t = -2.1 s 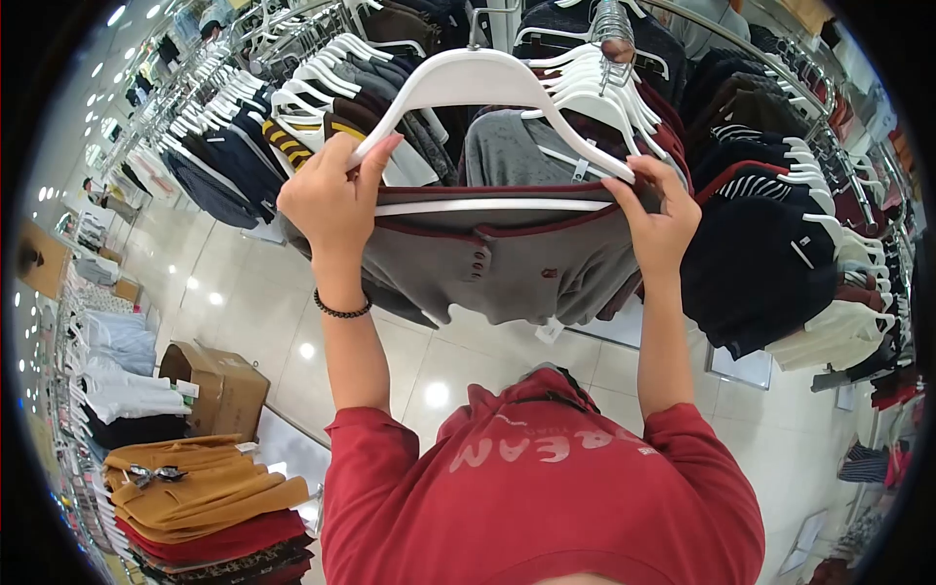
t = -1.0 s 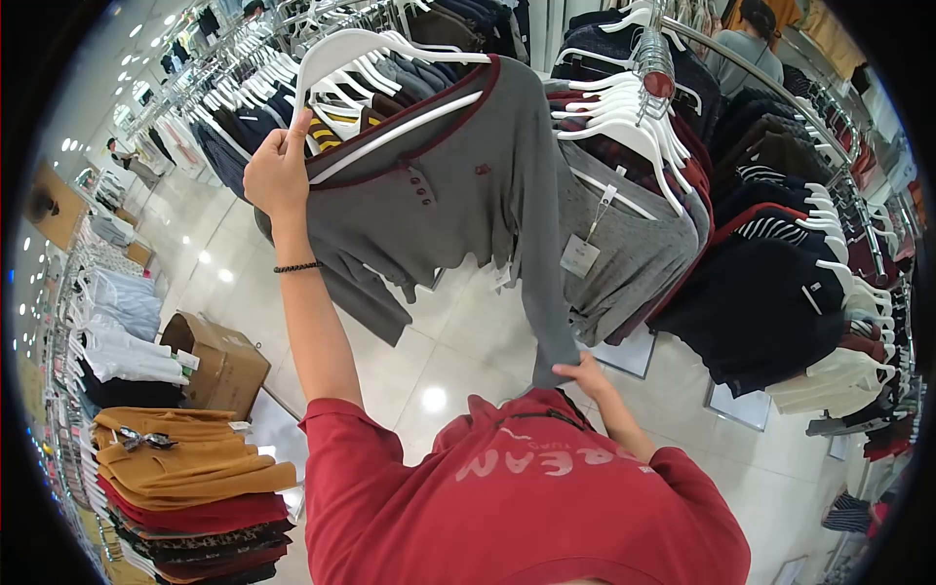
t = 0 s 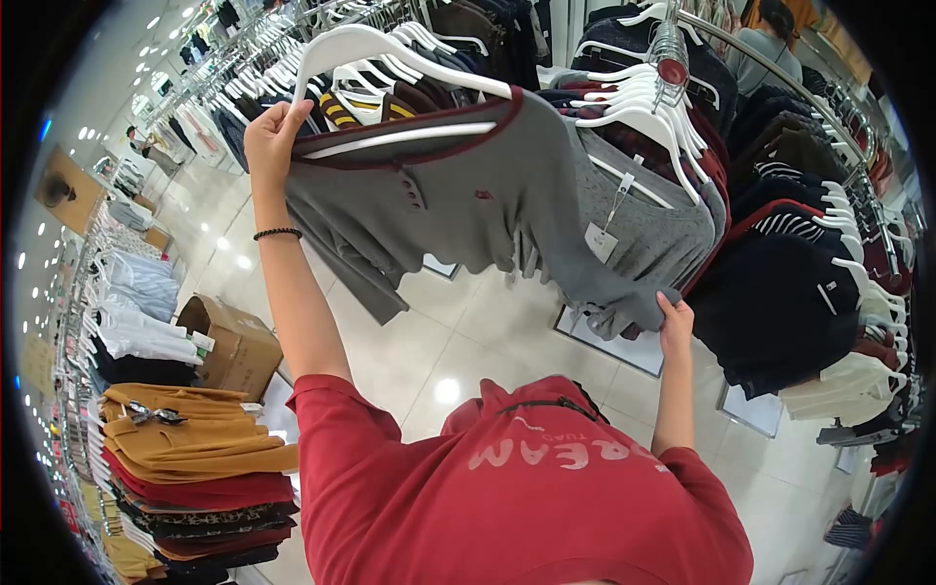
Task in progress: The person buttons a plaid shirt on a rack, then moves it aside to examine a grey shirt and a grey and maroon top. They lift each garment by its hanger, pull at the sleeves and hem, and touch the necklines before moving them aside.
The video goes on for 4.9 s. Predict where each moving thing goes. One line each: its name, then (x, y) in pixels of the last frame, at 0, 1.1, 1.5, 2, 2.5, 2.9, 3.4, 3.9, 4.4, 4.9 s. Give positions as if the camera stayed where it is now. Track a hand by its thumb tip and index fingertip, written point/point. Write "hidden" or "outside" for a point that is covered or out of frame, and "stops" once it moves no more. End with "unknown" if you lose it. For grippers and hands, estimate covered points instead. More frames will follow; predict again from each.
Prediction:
grey top with maroon trim on a white hanger: (439, 205) (498, 261) (564, 218) (614, 195) (618, 176) (615, 173) (613, 178) (603, 181) (592, 180) (594, 175)
left hand: (306, 98)/(296, 128) (527, 386)/(493, 308) (499, 286)/(463, 239) (488, 208)/(491, 209) (512, 220)/(508, 206) (506, 158)/(470, 129) (509, 146)/(506, 147) (477, 265)/(475, 264) (452, 331)/(444, 321) (455, 294)/(453, 294)
right hand: (661, 295)/(659, 288) (484, 263)/(482, 252) (609, 116)/(620, 151) (698, 47)/(684, 62) (702, 36)/(685, 47) (690, 38)/(676, 46) stops

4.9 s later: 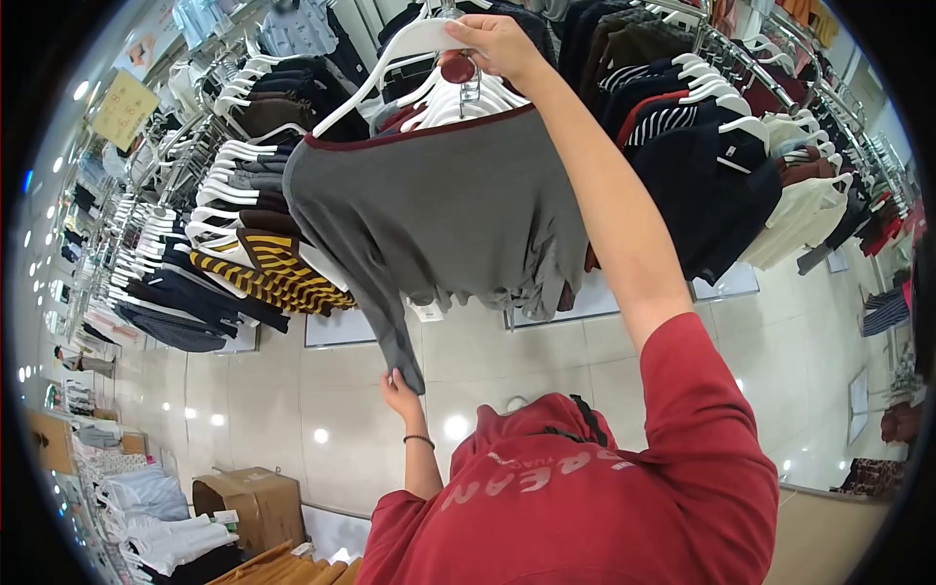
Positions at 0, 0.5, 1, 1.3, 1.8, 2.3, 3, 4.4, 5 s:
left hand: (394, 370)/(394, 370) (441, 383)/(409, 379) (415, 395)/(413, 405) (408, 417)/(402, 422) (388, 424)/(406, 419) (374, 424)/(385, 421) (367, 420)/(377, 417) (326, 410)/(338, 398) (400, 256)/(394, 248)

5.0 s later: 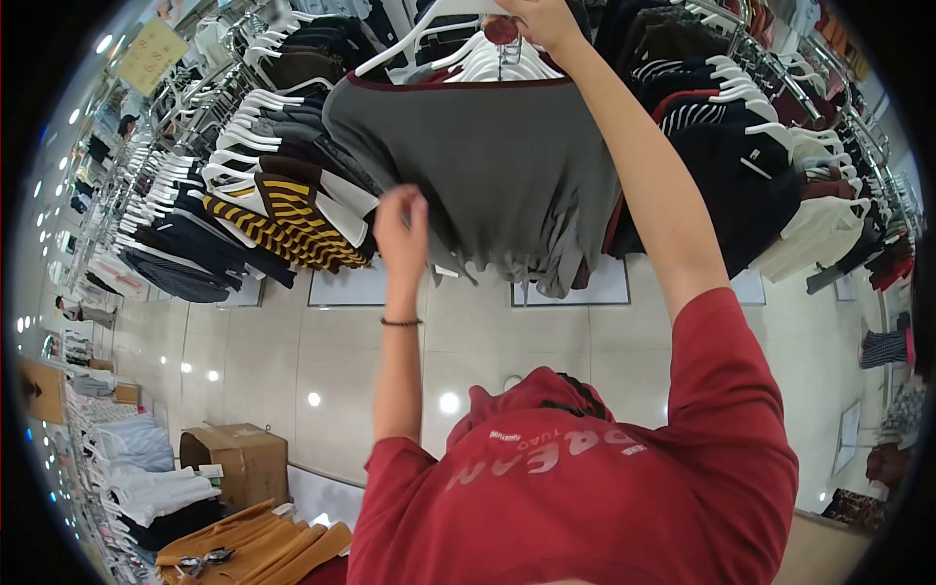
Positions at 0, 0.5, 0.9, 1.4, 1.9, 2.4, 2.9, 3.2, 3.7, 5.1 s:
grey top with maroon trim on a white hanger: (483, 164) (511, 167) (513, 154) (509, 160) (504, 168) (504, 163) (513, 159) (505, 159) (507, 159) (530, 161)
left hand: (423, 205)/(418, 196) (438, 45)/(428, 40) (439, 50)/(430, 44) (410, 152)/(396, 135) (416, 223)/(409, 214) (426, 235)/(397, 226) (463, 21)/(448, 29) (436, 28)/(425, 38) (472, 21)/(461, 22) (478, 95)/(463, 73)
right hand: outside/(490, 7) outside/(507, 1) (529, 26)/(542, 26) (613, 139)/(614, 124) (599, 247)/(602, 236) (590, 287)/(588, 284) (606, 281)/(603, 287) (614, 283)/(609, 289) (595, 292)/(591, 298) (597, 287)/(593, 276)

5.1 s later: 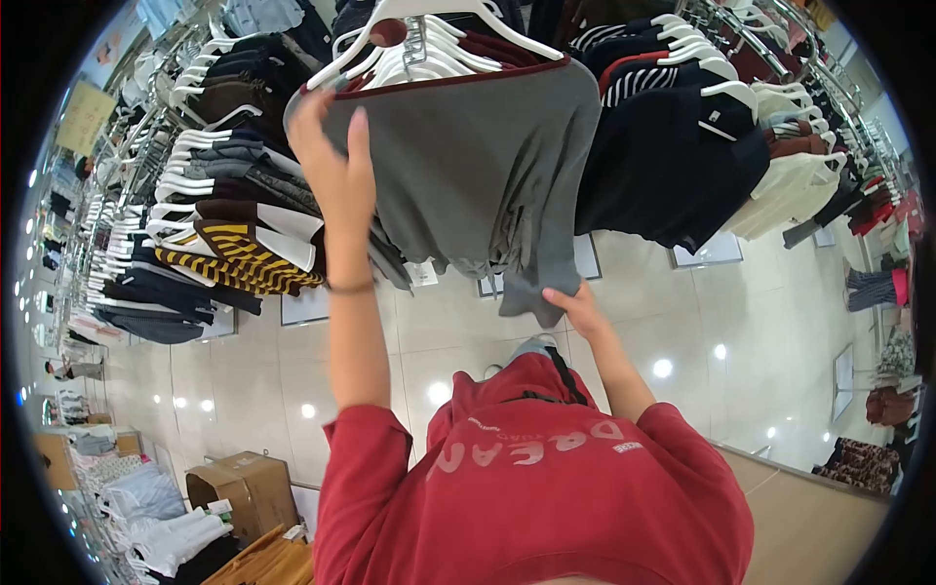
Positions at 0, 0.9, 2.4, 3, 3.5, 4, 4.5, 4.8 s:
grey top with maroon trim on a white hanger: (456, 164) (443, 164) (440, 163) (439, 161) (441, 162) (436, 161) (445, 153) (450, 146)
left hand: (366, 118)/(346, 96) (436, 245)/(453, 246) (475, 256)/(487, 279) (495, 279)/(478, 261) (462, 267)/(474, 257) (408, 271)/(421, 270) (476, 250)/(471, 240) (485, 164)/(471, 165)
right hand: (546, 291)/(542, 277) (502, 292)/(506, 299) (510, 260)/(512, 255) (512, 238)/(500, 250) (547, 224)/(523, 237) (561, 219)/(532, 230) (559, 238)/(567, 231) (529, 245)/(541, 232)

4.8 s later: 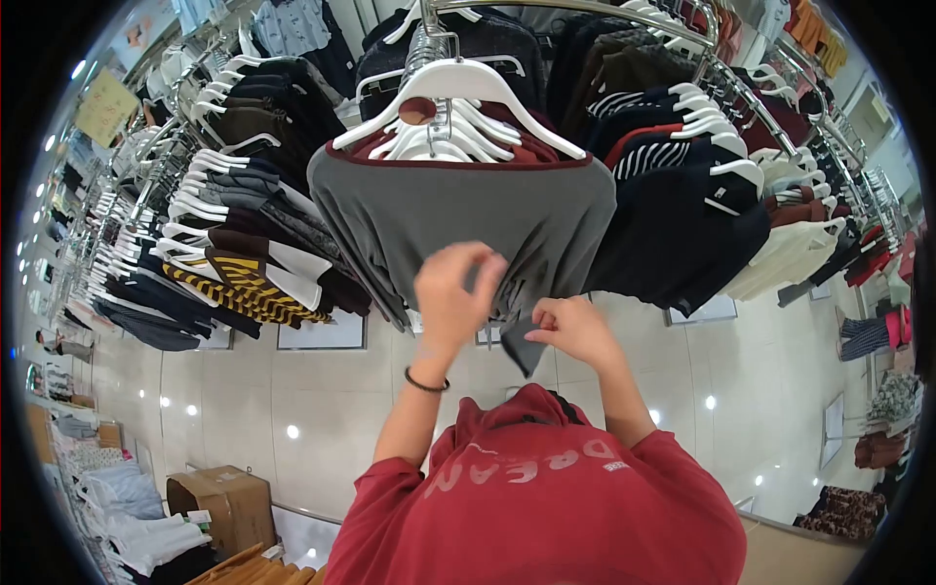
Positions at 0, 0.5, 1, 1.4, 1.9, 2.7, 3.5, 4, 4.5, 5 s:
grey top with maroon trim on a white hanger: (465, 222) (465, 232) (470, 240) (466, 249) (463, 240) (463, 234) (456, 222) (466, 230) (473, 231) (466, 236)
left hand: (499, 258)/(485, 256) (413, 155)/(427, 189) (419, 184)/(431, 184) (424, 199)/(432, 193) (412, 196)/(413, 187) (377, 211)/(394, 176) (341, 158)/(334, 178) (329, 158)/(324, 146) (328, 160)/(322, 150) (327, 212)/(326, 213)
right hand: (531, 327)/(543, 314) (510, 224)/(511, 236) (511, 200)/(502, 222) (510, 175)/(498, 197) (520, 174)/(503, 172) (540, 170)/(513, 169) (577, 149)/(562, 168) (584, 152)/(583, 145) (632, 158)/(624, 154) (598, 206)/(601, 191)

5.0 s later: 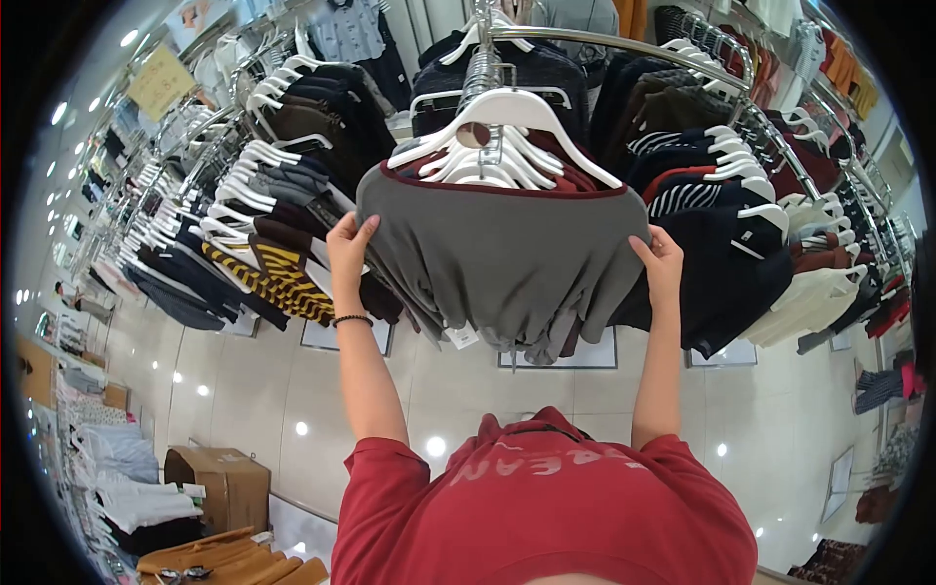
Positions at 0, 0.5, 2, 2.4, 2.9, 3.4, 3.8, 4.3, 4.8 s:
grey top with maroon trim on a white hanger: (505, 256) (501, 259) (489, 265) (493, 280) (500, 277) (516, 265) (530, 268) (525, 262) (520, 265)
left hand: (377, 217)/(376, 218) (433, 291)/(422, 282) (439, 375)/(440, 376) (433, 385)/(433, 390) (398, 364)/(402, 367) (505, 382)/(480, 356) (562, 376)/(557, 381) (520, 369)/(540, 362) (554, 385)/(560, 391)
right hand: (629, 239)/(633, 226) (578, 295)/(586, 283) (540, 336)/(550, 321) (573, 371)/(575, 364) (616, 330)/(609, 325) (573, 363)/(578, 349) (561, 405)/(569, 400) (639, 340)/(635, 340) (573, 353)/(562, 363)

